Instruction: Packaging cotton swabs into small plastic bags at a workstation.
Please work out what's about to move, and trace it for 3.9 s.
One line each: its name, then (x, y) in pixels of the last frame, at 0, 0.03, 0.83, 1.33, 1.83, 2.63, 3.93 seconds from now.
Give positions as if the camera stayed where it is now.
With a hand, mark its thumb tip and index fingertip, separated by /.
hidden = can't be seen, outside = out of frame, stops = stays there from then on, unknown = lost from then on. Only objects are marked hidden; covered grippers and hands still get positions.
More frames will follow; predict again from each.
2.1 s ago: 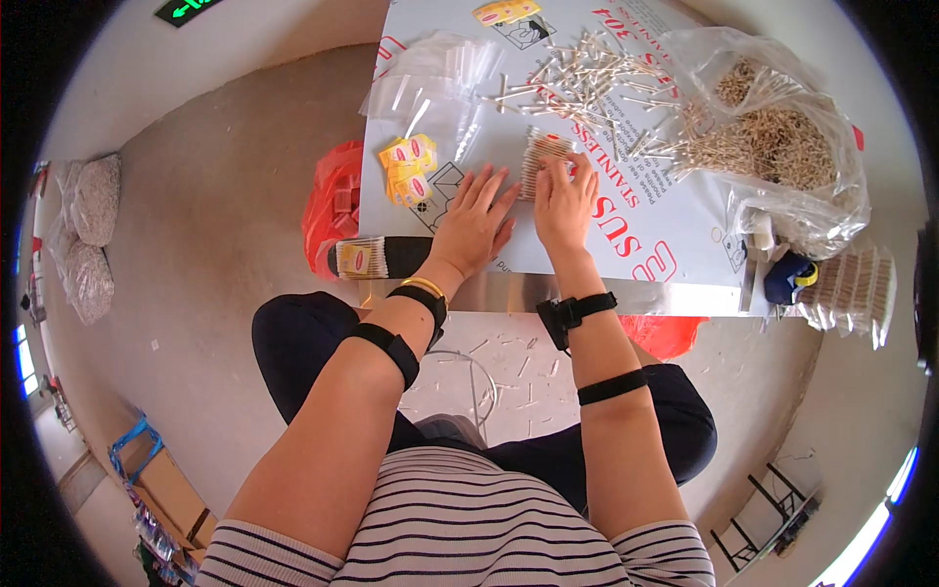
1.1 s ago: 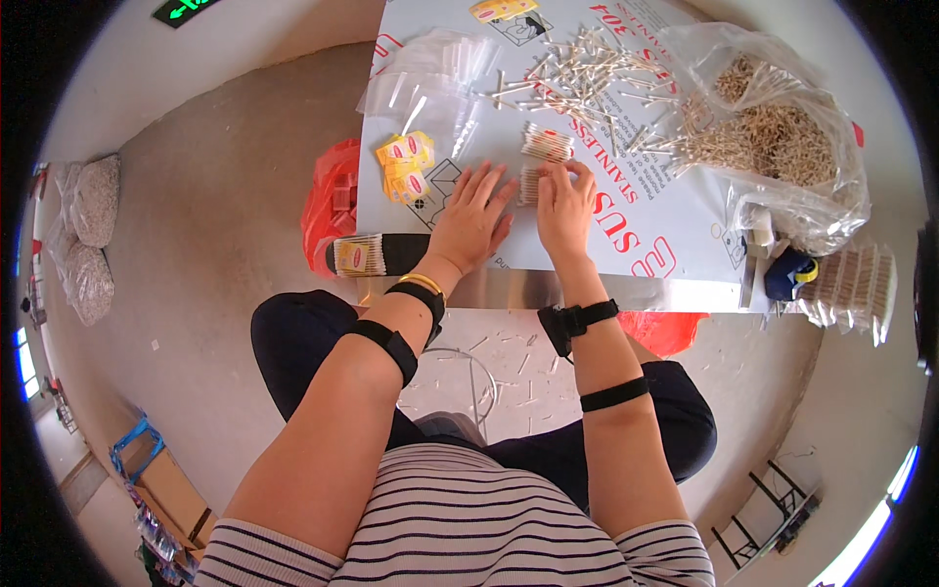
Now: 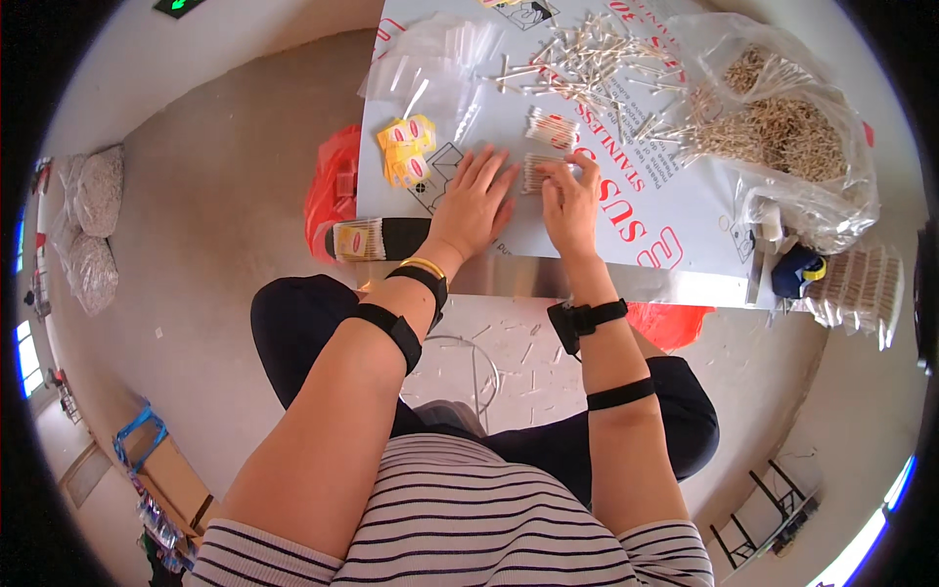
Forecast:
left hand: (509, 199)/(515, 166) (508, 199)/(515, 166) (510, 198)/(516, 165) (509, 198)/(516, 165) (510, 198)/(516, 165) (542, 177)/(543, 149) (533, 189)/(541, 152)
right hand: (548, 182)/(543, 167) (548, 182)/(543, 167) (550, 188)/(543, 175) (553, 191)/(544, 179) (558, 191)/(558, 168) (619, 209)/(623, 187) (545, 196)/(566, 158)

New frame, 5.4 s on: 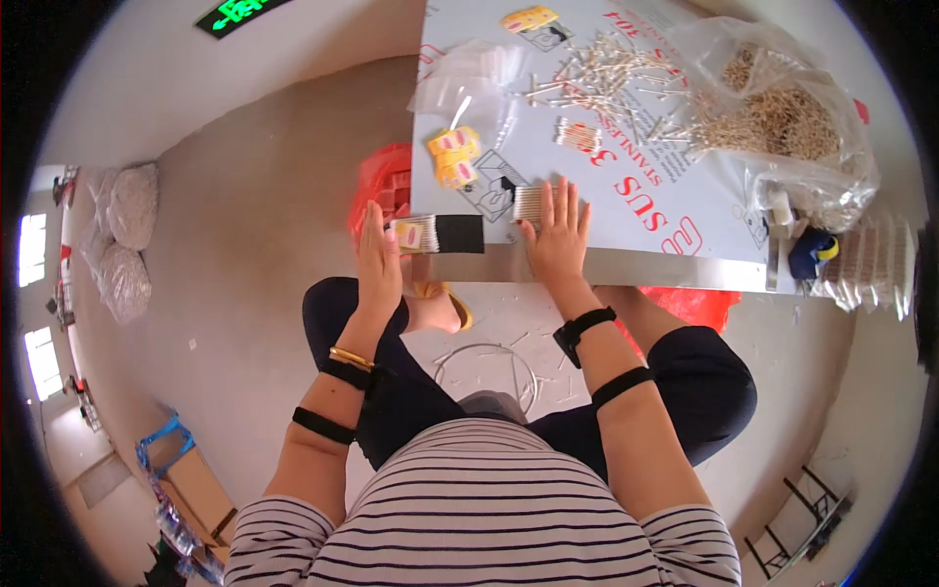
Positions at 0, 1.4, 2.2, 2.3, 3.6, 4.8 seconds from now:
row of wooden cotton swabs: (534, 203) (457, 230) hidden hidden hidden hidden
left hand: (396, 232)/(379, 200) (383, 213)/(394, 218) (388, 201)/(392, 194) (404, 195)/(405, 185) (547, 164)/(563, 134) (548, 168)/(564, 143)
right hand: (522, 221)/(548, 182) (461, 250)/(478, 201) (541, 197)/(568, 163) (551, 189)/(576, 156) (559, 175)/(577, 148) (581, 143)/(580, 133)

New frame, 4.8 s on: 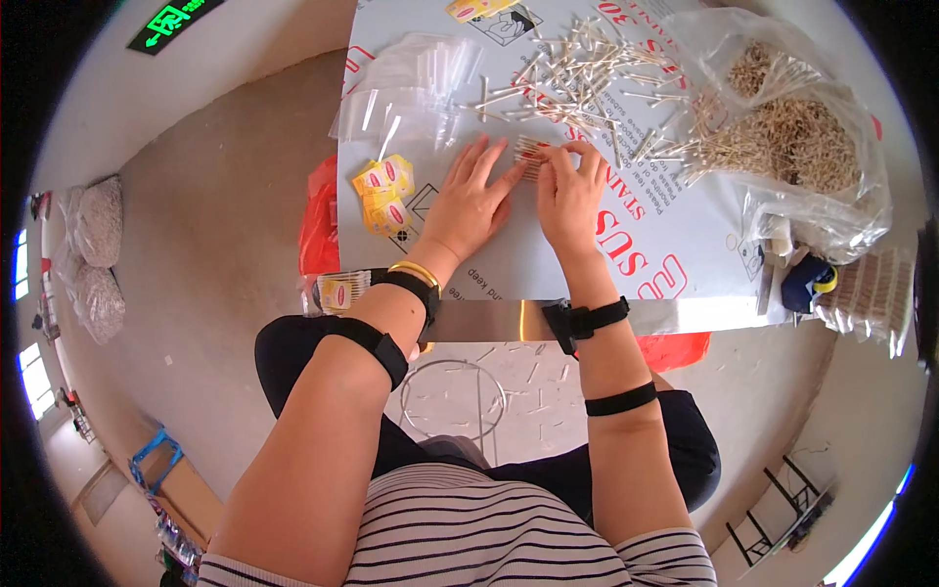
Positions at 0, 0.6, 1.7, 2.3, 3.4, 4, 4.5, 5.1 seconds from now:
row of wooden cotton swabs: (538, 160) (539, 160) (537, 173) (540, 175) (538, 175) (536, 175) stops
left hand: (503, 196)/(524, 165) (503, 195)/(526, 164) (505, 194)/(526, 156) (505, 194)/(524, 154) (513, 195)/(527, 158) (536, 218)/(498, 156) stops
right hand: (545, 166)/(545, 153) (550, 158)/(546, 148) (560, 158)/(553, 141) (543, 135)/(541, 126) (558, 187)/(562, 147) (543, 186)/(570, 143) (529, 195)/(554, 145) (518, 199)/(545, 145)

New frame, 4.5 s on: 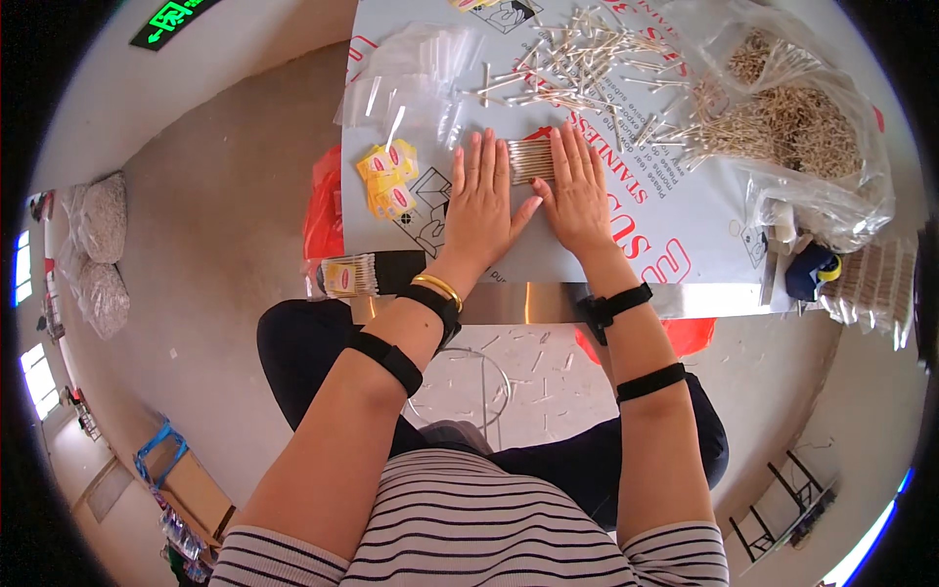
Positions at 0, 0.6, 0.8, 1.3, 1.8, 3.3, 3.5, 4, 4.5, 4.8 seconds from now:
row of wooden cotton swabs: (533, 160) (531, 161) (533, 160) (530, 160) (529, 160) (529, 160) (528, 160) (529, 159) (531, 159) (466, 228)
left hand: (539, 199)/(500, 141) (539, 198)/(502, 140) (536, 196)/(504, 140) (530, 192)/(500, 144) (530, 193)/(502, 150) (528, 193)/(504, 165) (528, 194)/(504, 167) (529, 195)/(506, 176) (494, 267)/(486, 241) (344, 322)/(332, 304)

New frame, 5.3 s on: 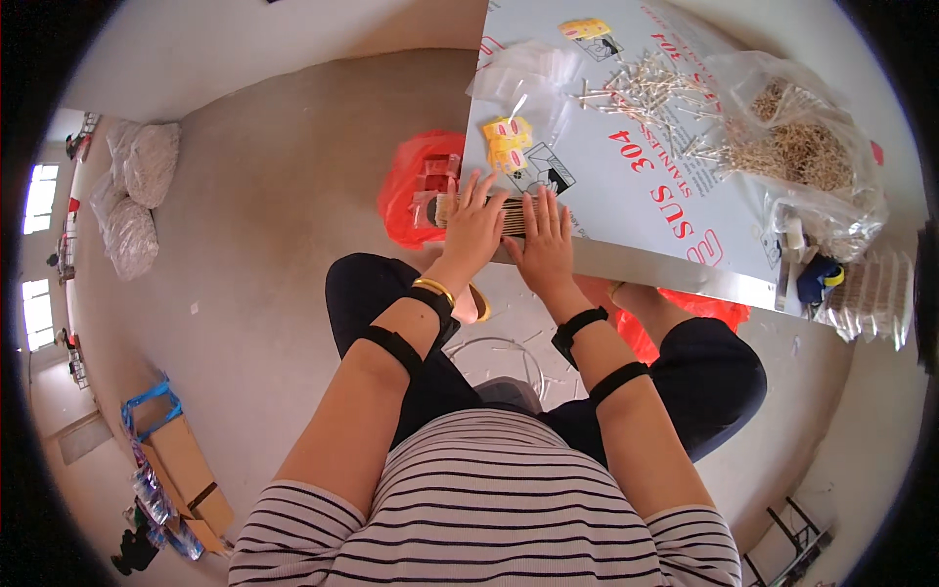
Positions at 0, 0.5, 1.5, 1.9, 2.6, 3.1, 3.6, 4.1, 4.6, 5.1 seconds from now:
row of wooden cotton swabs: (515, 217) (513, 217) (514, 216) (494, 215) stops
left hand: (501, 211)/(505, 191) (495, 205)/(501, 190) (454, 187)/(450, 197) (444, 186)/(452, 198) (447, 186)/(443, 198) (446, 186)/(441, 199) (443, 186)/(441, 199) stops
right hand: (504, 237)/(529, 193) (505, 235)/(531, 191) (505, 228)/(530, 190) (487, 227)/(510, 187) (488, 221)/(502, 187) (515, 232)/(512, 217) (501, 237)/(500, 221) (500, 235)/(500, 222) (501, 231)/(500, 223) (505, 228)/(503, 222)

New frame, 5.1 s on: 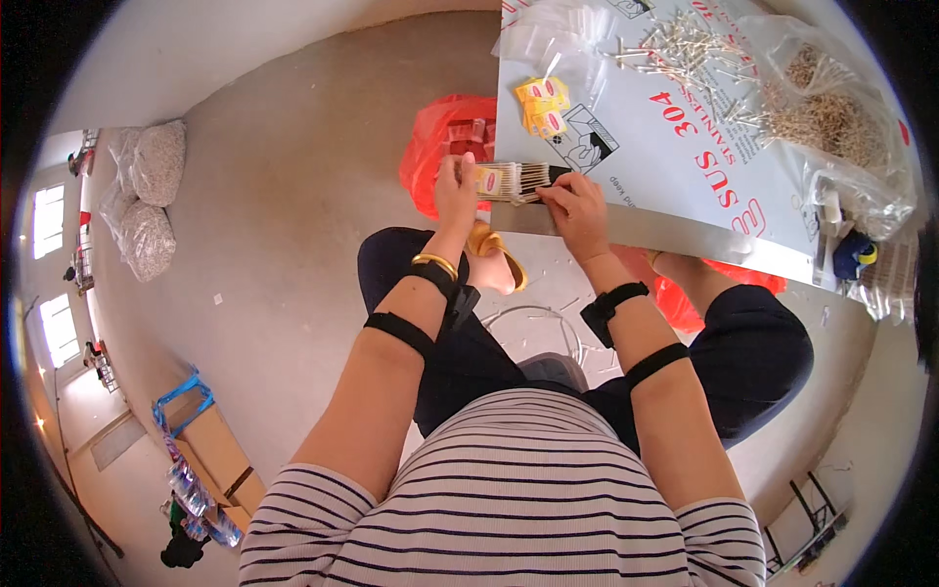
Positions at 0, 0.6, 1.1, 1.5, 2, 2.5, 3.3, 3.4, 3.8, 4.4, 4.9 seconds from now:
left hand: (467, 154)/(465, 166) (530, 197)/(477, 190) (530, 194)/(494, 183) (461, 164)/(470, 164) (467, 171)/(475, 179) (483, 180)/(483, 183) (482, 177)/(484, 185) stops
right hand: (545, 198)/(543, 191) (549, 199)/(545, 191) (553, 224)/(549, 186) (537, 229)/(548, 185) (534, 221)/(553, 180) (528, 222)/(547, 182) (532, 229)/(548, 190) (532, 229)/(548, 189) (552, 214)/(550, 198) (566, 205)/(564, 198) (536, 200)/(535, 196)

